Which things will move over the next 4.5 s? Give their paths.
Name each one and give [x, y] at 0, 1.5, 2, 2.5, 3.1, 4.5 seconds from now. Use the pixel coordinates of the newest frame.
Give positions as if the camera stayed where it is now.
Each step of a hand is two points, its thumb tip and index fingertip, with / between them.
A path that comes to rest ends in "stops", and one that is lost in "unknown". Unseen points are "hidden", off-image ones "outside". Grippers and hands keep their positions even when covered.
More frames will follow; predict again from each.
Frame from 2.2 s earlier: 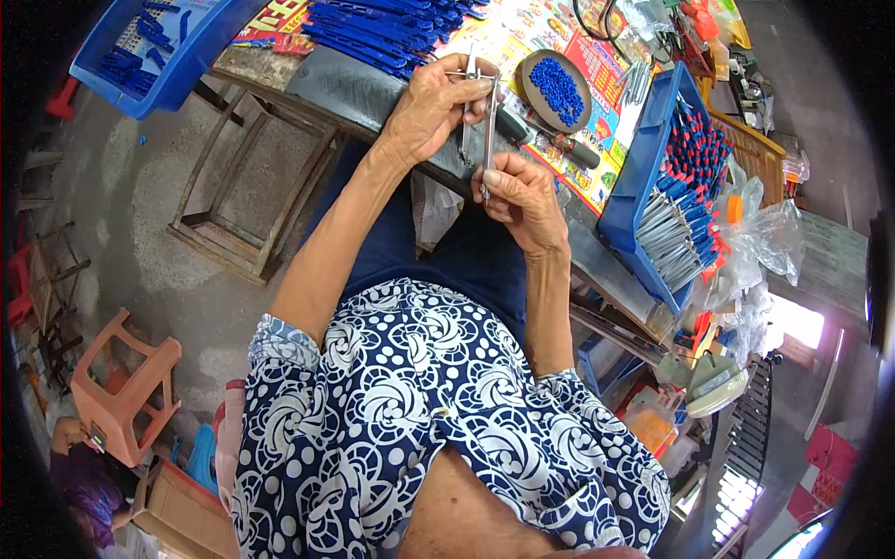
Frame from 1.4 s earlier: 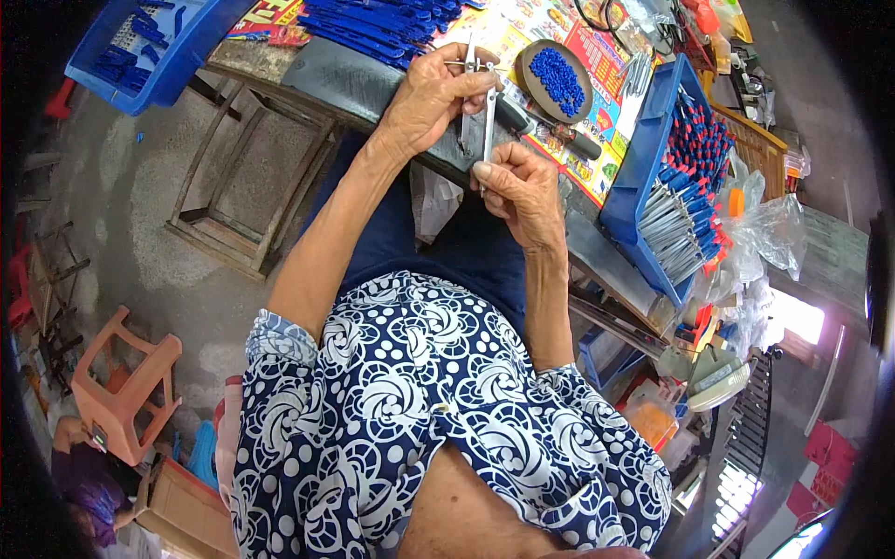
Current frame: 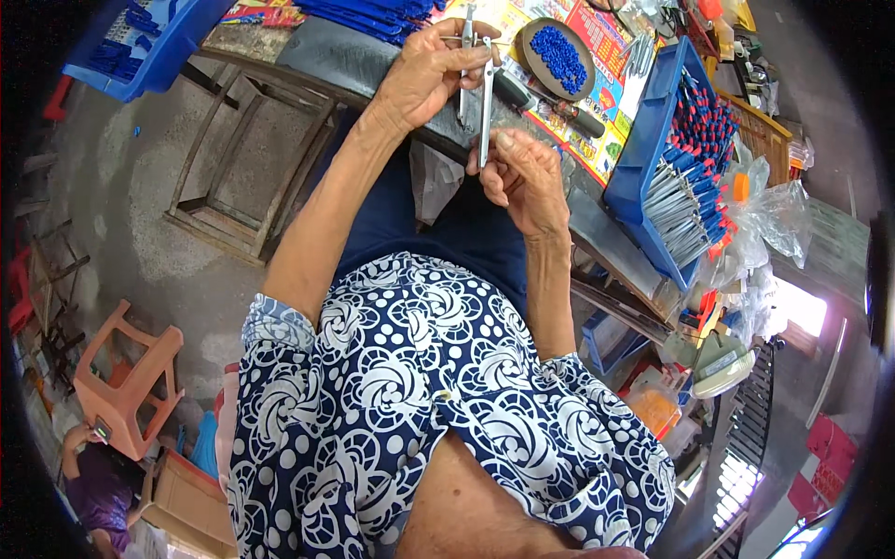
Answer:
silver metal arm with cross pin: [464, 73] [464, 68] [465, 68] [466, 71] [481, 87] [479, 91]
silver metal arm: [487, 109] [485, 108] [486, 107] [502, 108] [524, 99] [494, 96]
left hand: [487, 52]/[496, 35] [482, 54]/[494, 35] [483, 55]/[493, 35] [473, 36]/[495, 33] [483, 56]/[500, 51] [481, 72]/[504, 59]
right hand: [509, 136]/[481, 141] [500, 78]/[482, 94] [484, 86]/[481, 99] [511, 97]/[496, 99] [520, 106]/[524, 92] [500, 94]/[505, 64]

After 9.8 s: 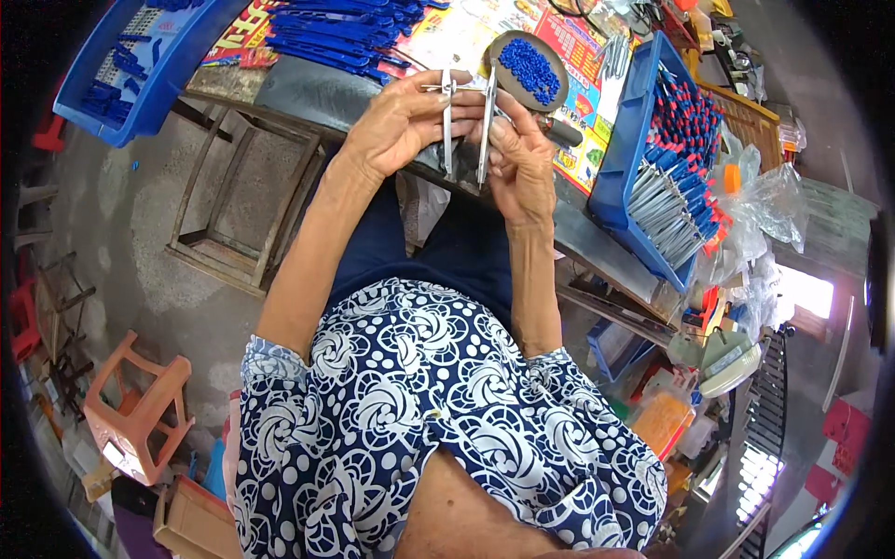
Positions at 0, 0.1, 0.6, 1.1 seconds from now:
silver metal arm with cross pin: [447, 120] [446, 116] [436, 103] [426, 96]
silver metal arm: [487, 127] [489, 125] [489, 135] [470, 149]
right hand: [496, 125]/[494, 94] [500, 124]/[494, 96] [504, 147]/[470, 112] [491, 155]/[449, 134]

